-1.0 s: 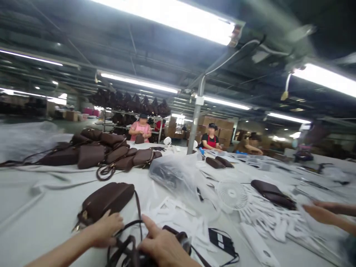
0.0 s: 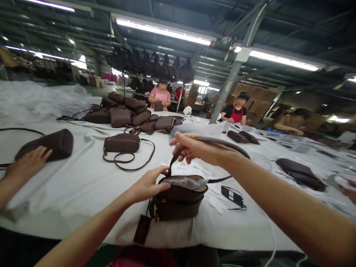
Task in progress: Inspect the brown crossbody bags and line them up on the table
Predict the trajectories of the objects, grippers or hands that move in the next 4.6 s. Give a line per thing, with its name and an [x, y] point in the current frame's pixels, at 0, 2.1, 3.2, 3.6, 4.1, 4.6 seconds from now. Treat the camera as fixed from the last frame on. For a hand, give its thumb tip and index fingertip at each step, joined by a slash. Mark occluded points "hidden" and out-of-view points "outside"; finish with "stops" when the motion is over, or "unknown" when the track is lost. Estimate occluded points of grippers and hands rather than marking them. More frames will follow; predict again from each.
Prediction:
brown zippered crossbody bag with hang tag: [178, 199] [169, 195] [165, 193] [165, 189] [165, 194] [166, 193]
left hand: [169, 186]/[173, 172] [172, 135]/[169, 136] [157, 127]/[156, 131] [133, 130]/[132, 127] [176, 123]/[174, 122] [173, 153]/[176, 149]
right hand: [171, 136]/[170, 148] [189, 217]/[181, 208] [201, 136]/[200, 142] [200, 170]/[194, 171] [172, 144]/[167, 127] [175, 139]/[172, 136]

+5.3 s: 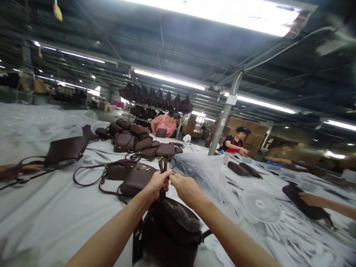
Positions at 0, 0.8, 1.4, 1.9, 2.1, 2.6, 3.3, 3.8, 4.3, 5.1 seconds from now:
brown zippered crossbody bag with hang tag: [170, 234] [168, 231] [167, 228] [168, 227] [168, 228] [167, 227] [170, 226] [164, 235] [155, 240] [164, 238]
white paper strap tie: hidden hidden hidden hidden hidden hidden [216, 222] [216, 238] [198, 219] [177, 197]
left hand: [175, 169]/[169, 176] [179, 174]/[173, 184] [175, 195]/[169, 193] [176, 198]/[181, 192] [170, 202]/[177, 197] [170, 188]/[166, 189] [165, 179]/[162, 182] [169, 184]/[165, 187] [169, 197]/[171, 195] [169, 200]/[174, 203]
right hand: [175, 182]/[169, 179] [181, 171]/[183, 172] [195, 184]/[197, 186] [177, 192]/[171, 178] [175, 199]/[174, 200] [182, 183]/[180, 175] [219, 220]/[218, 225] [209, 232]/[207, 242] [173, 212]/[171, 219] [178, 188]/[176, 193]

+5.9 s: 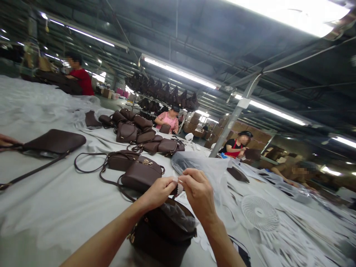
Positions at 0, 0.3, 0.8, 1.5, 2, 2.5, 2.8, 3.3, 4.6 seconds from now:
brown zippered crossbody bag with hang tag: [163, 234] [165, 234] [166, 234] [168, 234] [166, 230] [168, 227] [171, 224] [171, 224] [168, 223]
white paper strap tie: [178, 186] [181, 186] [185, 189] [182, 190] [184, 179] [179, 169] [185, 180] [184, 199] [182, 204]
left hand: [178, 182]/[179, 191] [177, 181]/[182, 188] [179, 189]/[185, 180] [177, 190]/[178, 193] [182, 190]/[181, 186] [176, 185]/[176, 186] [172, 190]/[173, 191] [169, 236]/[173, 236] [172, 237]/[173, 220]
right hand: [183, 179]/[179, 183] [181, 185]/[182, 179] [180, 189]/[185, 183] [182, 188]/[182, 190] [188, 168]/[187, 172] [177, 178]/[179, 161] [187, 189]/[185, 189] [185, 215]/[187, 216] [184, 212]/[168, 203]

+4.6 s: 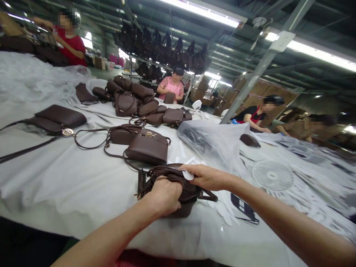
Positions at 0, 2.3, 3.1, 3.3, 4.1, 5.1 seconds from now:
brown zippered crossbody bag with hang tag: [174, 193] [180, 195] [181, 196] [187, 198] [175, 204] [177, 203]
white paper strap tie: [188, 175] [179, 177] hidden hidden hidden hidden
left hand: [178, 204]/[179, 188] [165, 199]/[179, 198] [192, 192]/[191, 197] unknown
right hand: [191, 183]/[173, 175] [188, 185]/[182, 190] [194, 171]/[190, 171] [184, 162]/[178, 159] [193, 206]/[188, 184] [199, 202]/[201, 193]

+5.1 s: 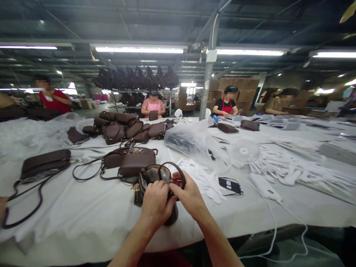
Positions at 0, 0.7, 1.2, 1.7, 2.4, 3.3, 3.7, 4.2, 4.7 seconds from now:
brown zippered crossbody bag with hang tag: [157, 193] [155, 197] [156, 197] [152, 193] [156, 201] [173, 198] [173, 197] [167, 196] [168, 195]
left hand: [172, 195]/[170, 194] [169, 192]/[167, 198] [167, 191]/[166, 194] [160, 189]/[162, 188] [158, 182]/[160, 184] [170, 176]/[170, 178] [170, 176]/[172, 177] [164, 166]/[170, 162] [165, 162]/[165, 165]
right hand: [171, 185]/[172, 179] [175, 220]/[176, 183] [181, 214]/[179, 198] [168, 192]/[165, 182] [164, 197]/[169, 196] [186, 196]/[188, 193] [187, 188]/[184, 186] [187, 182]/[183, 176] [187, 183]/[182, 174]

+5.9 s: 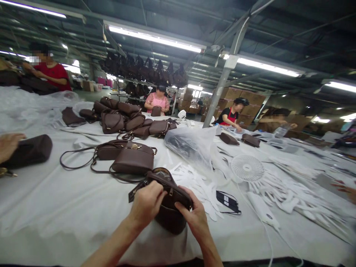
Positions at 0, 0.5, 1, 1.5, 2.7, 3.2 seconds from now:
brown zippered crossbody bag with hang tag: [169, 203] [168, 206] [170, 220] [180, 205] [175, 201] [183, 206]
left hand: [161, 188]/[161, 190] [167, 189]/[169, 192] [157, 179]/[155, 184] [159, 191]/[156, 197] [168, 202]/[177, 192] [178, 207]/[184, 196]
right hand: [179, 202]/[181, 188] [178, 199]/[178, 199] [188, 211]/[190, 214] [205, 202]/[204, 200] [178, 203]/[178, 198] [186, 200]/[185, 202]

